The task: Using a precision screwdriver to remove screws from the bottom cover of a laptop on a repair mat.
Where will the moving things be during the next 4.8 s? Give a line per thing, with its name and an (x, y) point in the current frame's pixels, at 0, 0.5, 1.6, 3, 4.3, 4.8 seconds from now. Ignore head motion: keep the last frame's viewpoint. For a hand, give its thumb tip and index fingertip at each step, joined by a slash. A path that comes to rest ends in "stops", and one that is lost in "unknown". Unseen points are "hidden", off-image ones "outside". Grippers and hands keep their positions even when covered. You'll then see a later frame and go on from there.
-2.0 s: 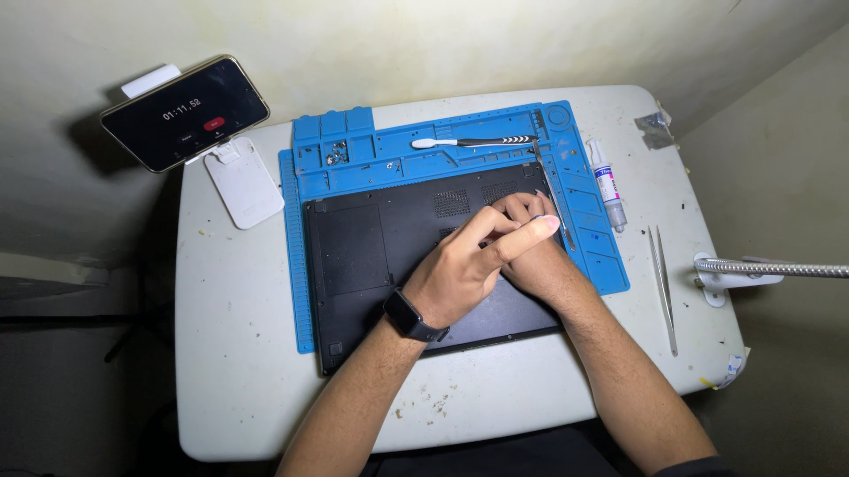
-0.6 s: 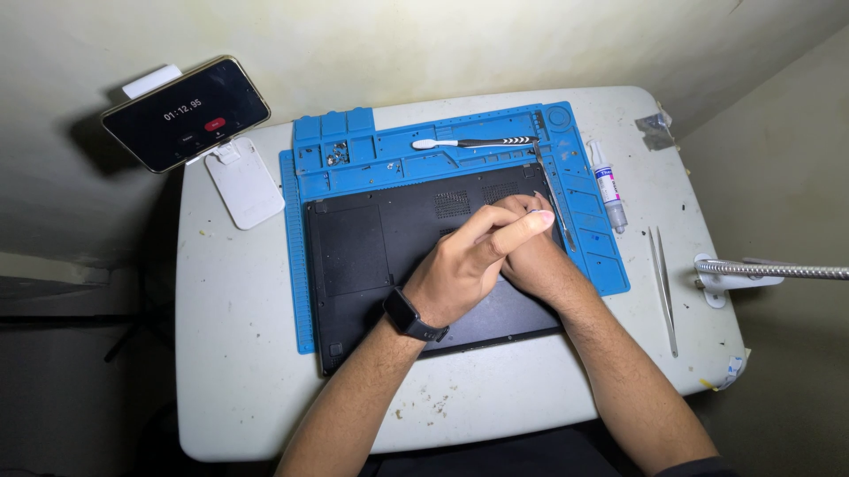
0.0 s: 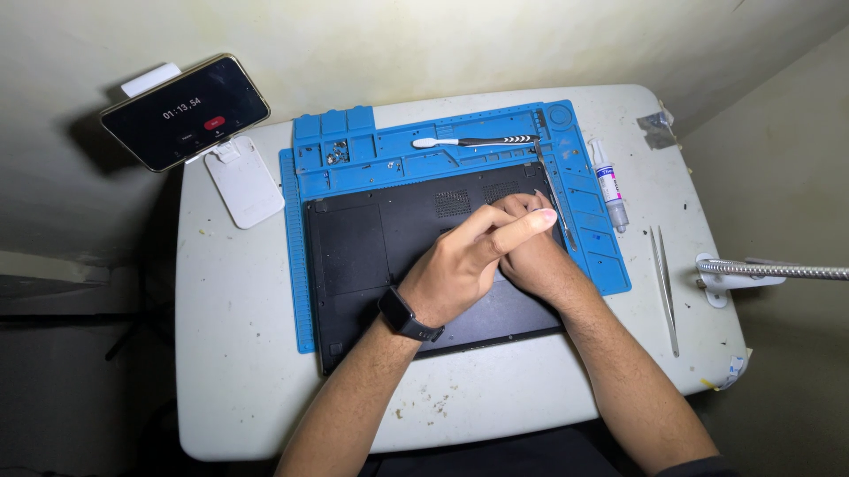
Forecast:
black precision screwdriver with blue cap: (515, 219) (512, 224) (418, 200) (381, 189) (409, 203) (415, 205)
left hand: (512, 233)/(554, 211) (515, 234)/(558, 214) (433, 209)/(398, 169) (390, 186)/(305, 148) (427, 204)/(357, 164) (428, 205)/(355, 165)
right hand: (493, 242)/(492, 223) (492, 241)/(492, 221) (495, 252)/(496, 238) (475, 230)/(473, 224) (466, 241)/(468, 239) (460, 245)/(467, 222)

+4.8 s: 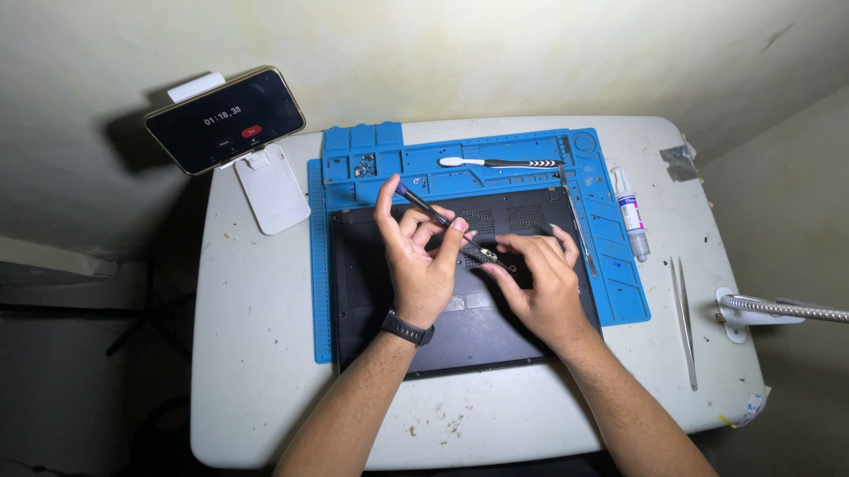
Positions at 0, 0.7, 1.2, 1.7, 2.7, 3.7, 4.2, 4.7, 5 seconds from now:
black precision screwdriver with blue cap: (446, 223) (451, 219) (294, 324) (303, 399) hidden hidden hidden hidden (387, 426)
left hand: (458, 223)/(390, 180) (466, 223)/(400, 174) (311, 328)/(232, 300) (319, 397)/(260, 392) (416, 388)/(429, 385) (402, 383)/(423, 391) (400, 389)/(426, 393) (420, 393)/(435, 403) (398, 397)/(425, 394)
right hand: (486, 264)/(495, 242) (495, 258)/(495, 250) (478, 282)/(478, 260) (475, 283)/(476, 270) (476, 280)/(476, 268) unknown

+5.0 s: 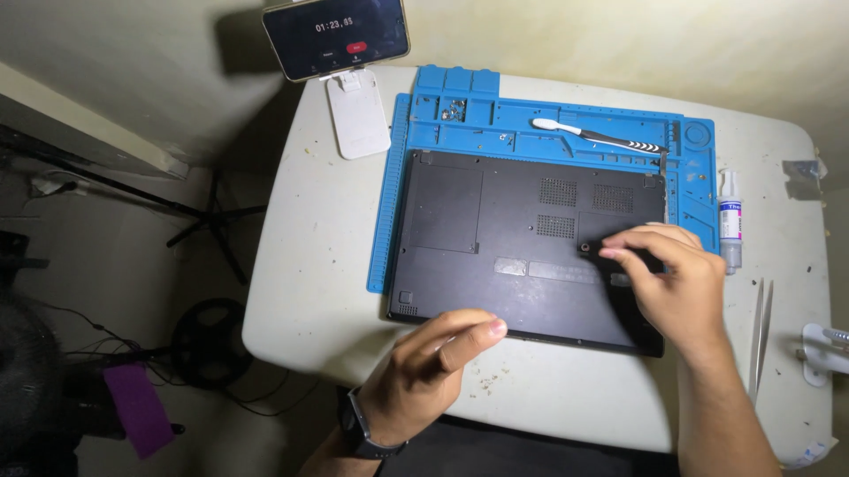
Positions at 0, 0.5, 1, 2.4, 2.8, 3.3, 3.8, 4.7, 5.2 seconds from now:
black precision screwdriver with blue cap: (440, 355) hidden hidden hidden hidden (477, 313) (482, 318) hidden hidden
left hand: (449, 334)/(492, 331) (466, 326)/(474, 310) (476, 320)/(469, 312) (484, 326)/(487, 310) (479, 323)/(483, 311) (471, 324)/(469, 311) (474, 324)/(486, 304) (477, 323)/(497, 315) (457, 329)/(500, 323)
right hand: (609, 247)/(608, 249) (585, 253)/(586, 241) (583, 255)/(587, 244) (582, 257)/(586, 244) (597, 248)/(599, 235) (669, 227)/(666, 222) (667, 226)/(662, 223) (657, 228)/(653, 225) (658, 227)/(655, 225)

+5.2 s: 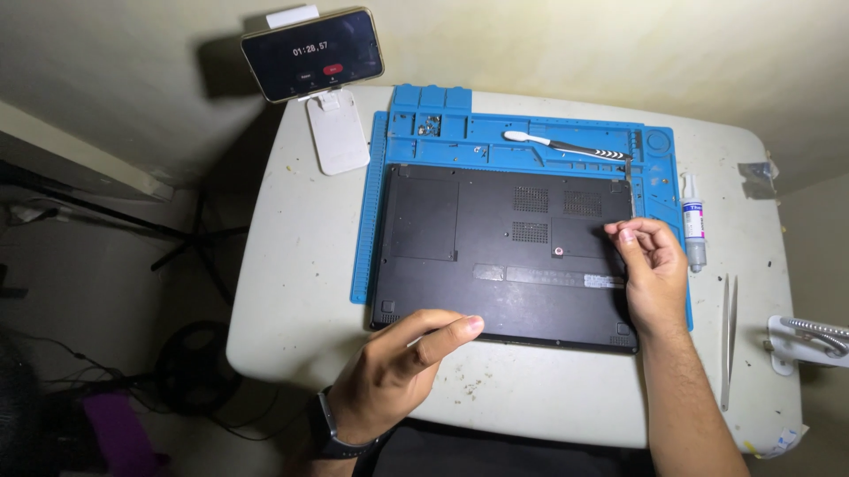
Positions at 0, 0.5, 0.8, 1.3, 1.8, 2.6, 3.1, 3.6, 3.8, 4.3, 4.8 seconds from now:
black precision screwdriver with blue cap: hidden hidden (446, 320) (395, 260) (428, 251) (458, 262) (472, 271) (468, 270) (463, 269) (466, 268) (534, 314)
left hand: (436, 335)/(473, 325) (427, 334)/(465, 329) (443, 323)/(436, 315) (392, 251)/(310, 223) (427, 246)/(346, 216) (471, 268)/(403, 233) (487, 278)/(427, 245) (482, 278)/(422, 244) (480, 275)/(416, 241) (481, 274)/(417, 239) (539, 323)/(530, 291)
right hand: (626, 231)/(624, 229) (622, 231)/(621, 230) (622, 230)/(620, 229) (525, 291)/(532, 273) (523, 285)/(528, 286) (526, 282)/(546, 287) (524, 282)/(536, 281) (514, 289)/(518, 284) (514, 286)/(516, 280) (514, 289)/(518, 278) (591, 244)/(596, 236)

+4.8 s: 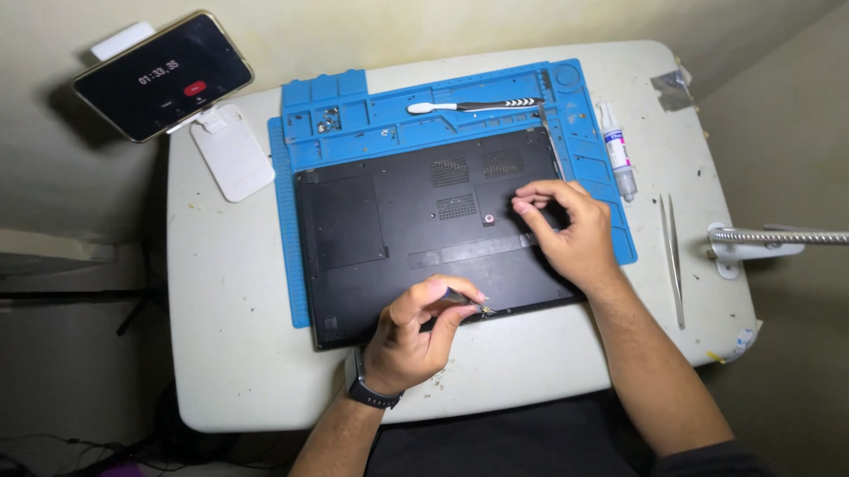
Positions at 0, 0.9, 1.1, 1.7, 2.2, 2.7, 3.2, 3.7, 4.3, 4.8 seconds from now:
black precision screwdriver with blue cap: (460, 299) (517, 303) hidden hidden hidden (498, 306) (497, 307) hidden hidden hidden
left hand: (470, 305)/(447, 279) (511, 308)/(523, 294) (517, 315)/(545, 311) (525, 312)/(561, 304) (530, 318)/(565, 306) (526, 321)/(552, 305) (521, 317)/(558, 305) (503, 308)/(550, 293) (504, 313)/(553, 303) (494, 318)/(557, 311)

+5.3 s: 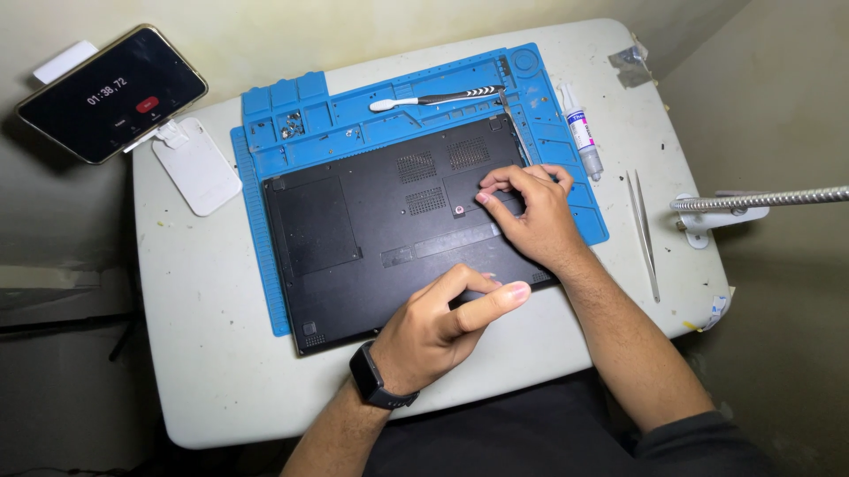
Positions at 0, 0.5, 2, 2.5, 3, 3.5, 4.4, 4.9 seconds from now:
black precision screwdriver with blue cap: (472, 295) (469, 294) hidden hidden (470, 293) (476, 299) (438, 264) (416, 245)
left hand: (478, 302)/(517, 295) (480, 301)/(517, 292) (484, 299)/(516, 287) (490, 299)/(510, 282) (497, 301)/(515, 288) (488, 303)/(523, 297) (470, 305)/(515, 292) (435, 255)/(353, 211)
right hand: (479, 196)/(482, 189) (514, 168)/(517, 166) (524, 161)/(525, 161) (523, 160)/(524, 162) (523, 161)/(525, 162) (523, 160)/(525, 162) (523, 160)/(525, 161) (512, 166)/(514, 158)

